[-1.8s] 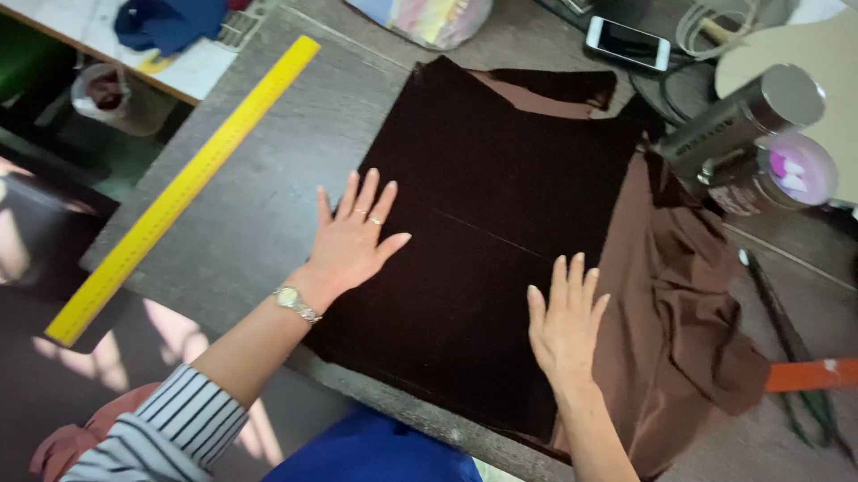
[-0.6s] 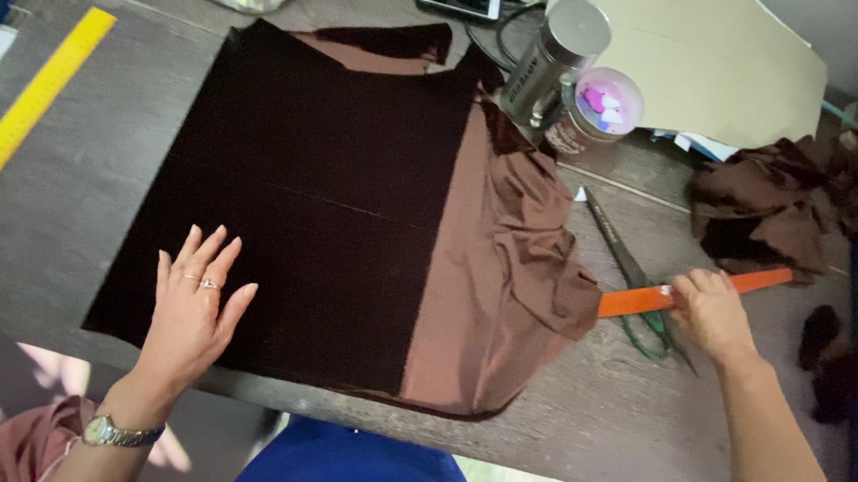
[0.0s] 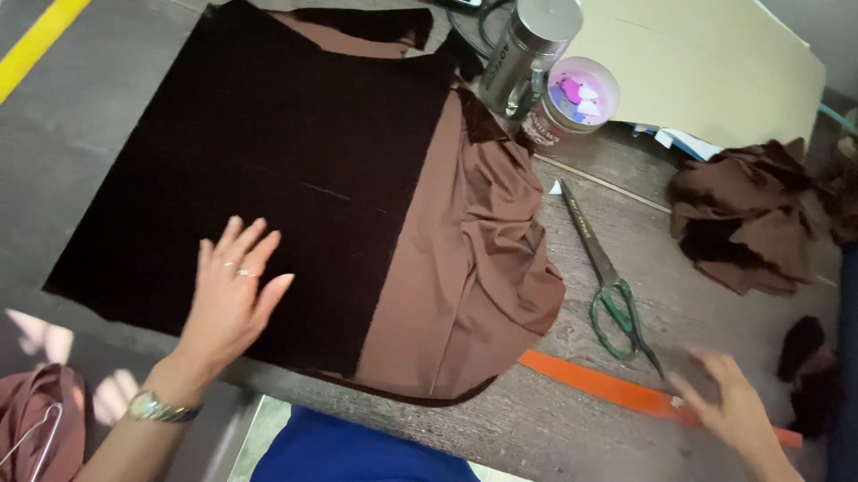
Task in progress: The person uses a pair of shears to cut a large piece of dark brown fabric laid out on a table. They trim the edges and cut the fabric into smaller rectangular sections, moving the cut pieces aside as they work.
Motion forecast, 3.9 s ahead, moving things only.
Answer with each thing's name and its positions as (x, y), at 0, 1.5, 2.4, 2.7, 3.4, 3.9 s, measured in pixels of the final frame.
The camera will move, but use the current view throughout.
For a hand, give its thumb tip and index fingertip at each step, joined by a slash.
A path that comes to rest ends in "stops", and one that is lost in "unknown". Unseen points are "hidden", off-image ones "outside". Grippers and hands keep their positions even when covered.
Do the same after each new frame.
green-handled tailor's shears: (605, 272) hidden (158, 176) (255, 214) (334, 334) (405, 417)
left hand: (288, 279)/(276, 235) (8, 228)/(15, 218) (3, 213)/(16, 222) (3, 212)/(14, 220) (21, 213)/(23, 220) (307, 349)/(311, 355)

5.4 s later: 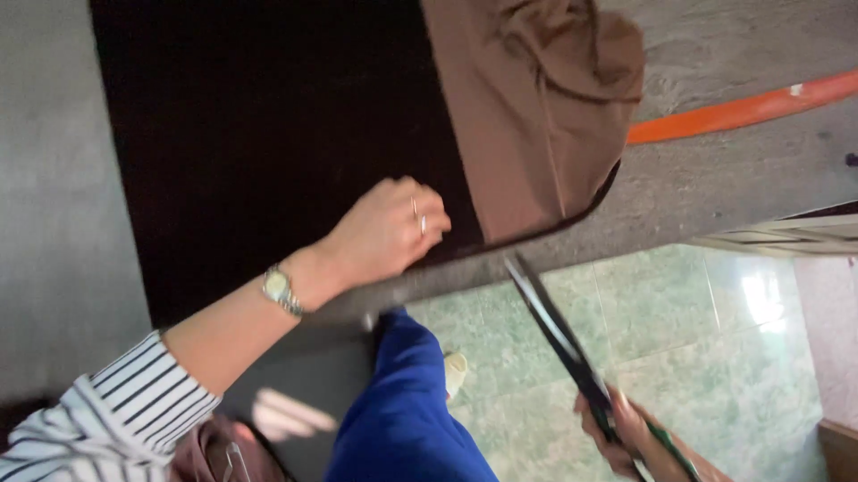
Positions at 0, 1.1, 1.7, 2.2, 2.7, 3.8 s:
green-handled tailor's shears: (590, 384) (545, 422) (524, 396) (514, 373) (514, 363) (518, 371)
left hand: (443, 230)/(446, 224) (453, 266)/(468, 251) stops
right hand: (612, 382)/(574, 413) (570, 424)/(532, 478) (534, 407)/(491, 423) (514, 382)/(488, 404) (507, 376)/(491, 398) (502, 372)/(516, 413)

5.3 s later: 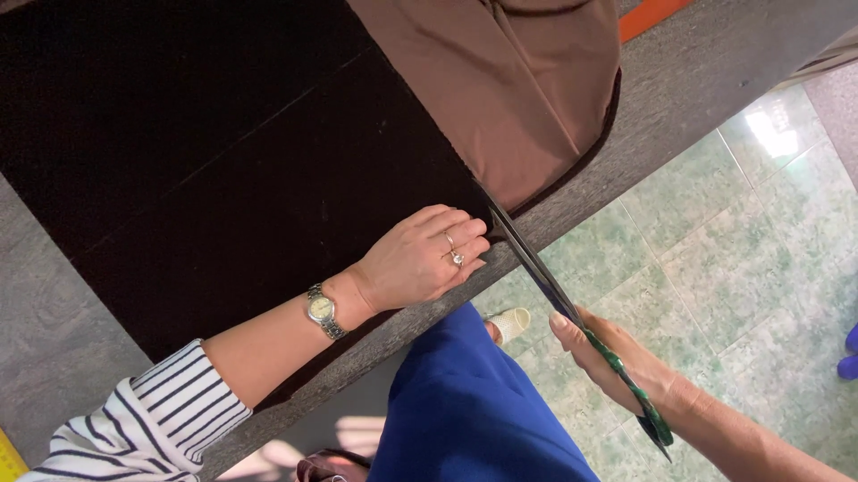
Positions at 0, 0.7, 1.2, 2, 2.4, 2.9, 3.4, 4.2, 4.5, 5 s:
green-handled tailor's shears: (566, 308) (569, 309) (551, 283) (539, 273) (525, 264) (516, 255) (508, 246) (492, 223) (490, 216) (486, 211)
left hand: (487, 260)/(484, 245) (486, 259)/(481, 246) (484, 256)/(477, 245) (479, 255)/(476, 245) (476, 255)/(471, 249) (472, 258)/(461, 257) (470, 262)/(449, 260) (471, 265)/(461, 261) (468, 262)/(462, 262) (467, 264)/(452, 265)
right hand: (553, 318)/(569, 351) (553, 316)/(588, 357) (534, 288)/(551, 308) (525, 280)/(546, 314) (507, 266)/(537, 305) (496, 253)/(528, 294) (491, 244)/(511, 294) (465, 219)/(483, 261) (470, 216)/(509, 258) (454, 204)/(496, 213)

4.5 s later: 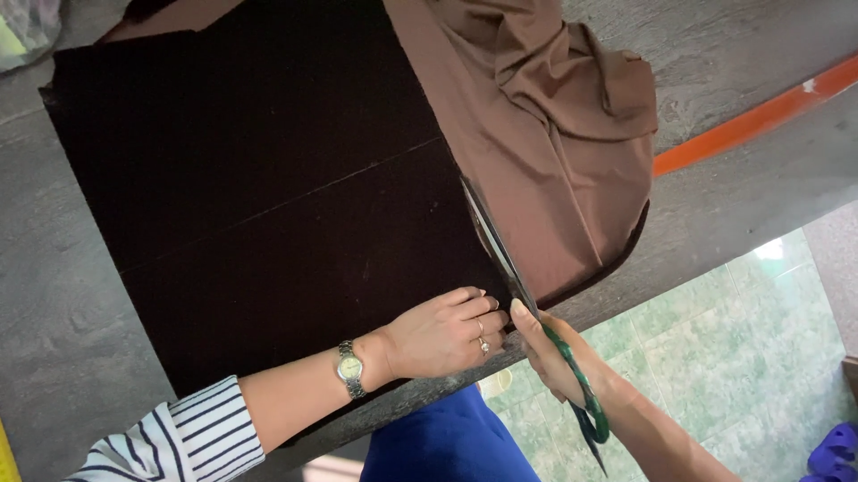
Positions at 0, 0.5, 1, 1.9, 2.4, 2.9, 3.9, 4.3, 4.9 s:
green-handled tailor's shears: (528, 304) (517, 290) (515, 281) (510, 251) (614, 261) (631, 207) (607, 82) (602, 86) (594, 80)
left hand: (499, 340)/(491, 337) (501, 345)/(483, 339) (500, 349)/(481, 344) (499, 336)/(493, 336) (504, 328)/(499, 331) (484, 239)/(479, 237) (464, 156)/(455, 156) (465, 152)/(460, 158) (464, 152)/(463, 159)
right hand: (510, 300)/(538, 346) (493, 282)/(521, 290) (505, 282)/(509, 332) (490, 246)/(531, 292) (595, 297)/(631, 313) (617, 237)/(628, 243) (609, 91)/(644, 108) (609, 90)/(644, 110) (592, 90)/(641, 91)

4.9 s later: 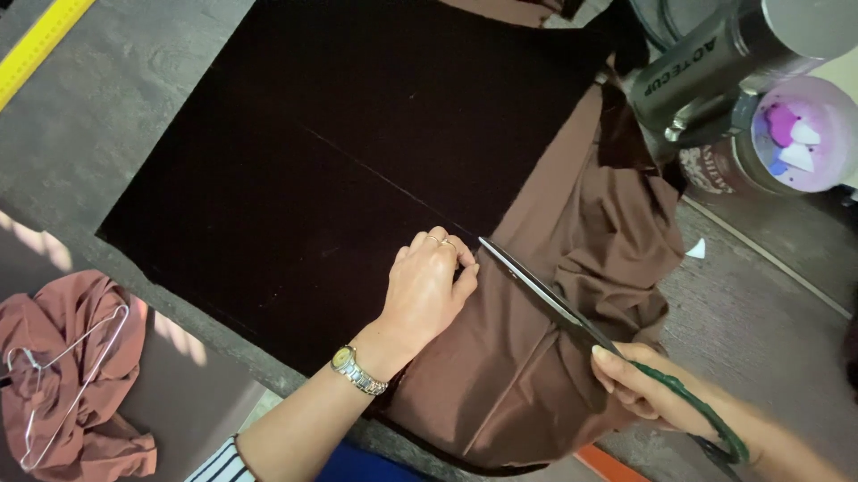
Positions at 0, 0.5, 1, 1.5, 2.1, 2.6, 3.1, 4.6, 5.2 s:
green-handled tailor's shears: (603, 343) (668, 447) outside outside outside (681, 472) (598, 433) (621, 317) (622, 319)
brown fabric with lighter reverse side: (566, 288) (566, 288) (566, 288) (566, 288) (544, 304) (585, 264) (625, 239) stops
thin brown fabric strip: (473, 261) (461, 388) outside hidden hidden hidden hidden hidden hidden
left hand: (471, 267)/(465, 270) (532, 364)/(522, 376) outside outside (511, 462)/(498, 413) (574, 372)/(584, 362) (447, 318)/(456, 297) (472, 319)/(487, 279) (472, 322)/(488, 279)
right hand: (592, 347)/(621, 392) (659, 452)/outside outside outside outside outside (581, 434)/(588, 467) (611, 330)/(614, 309) (603, 331)/(597, 356)

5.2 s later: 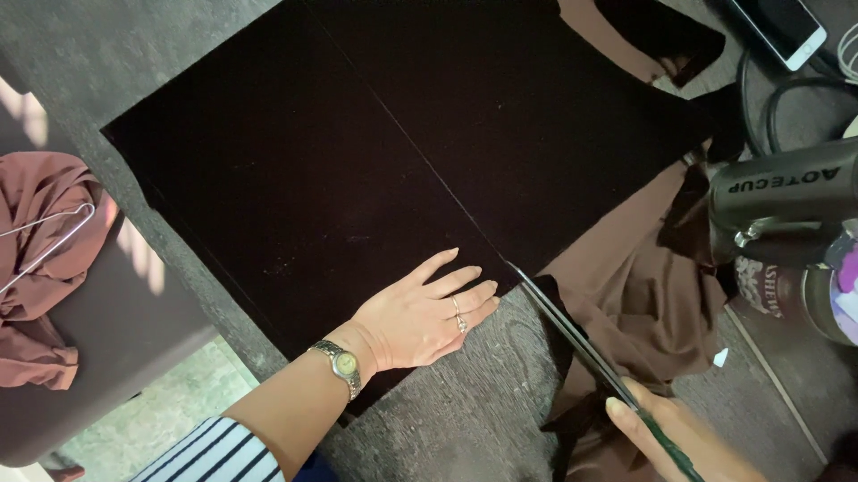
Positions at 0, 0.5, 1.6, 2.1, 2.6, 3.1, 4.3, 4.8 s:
green-handled tailor's shears: (619, 386) (617, 383) (607, 368) (582, 343) (580, 337) (560, 307) (540, 274) (515, 247)
right hand: (599, 392)/(579, 414) (612, 417)/(628, 419) (610, 456)/(604, 404) (588, 397)/(576, 332) (592, 451)/(571, 355) (550, 324)/(574, 362) (532, 306)/(550, 333) (495, 252)/(531, 291)

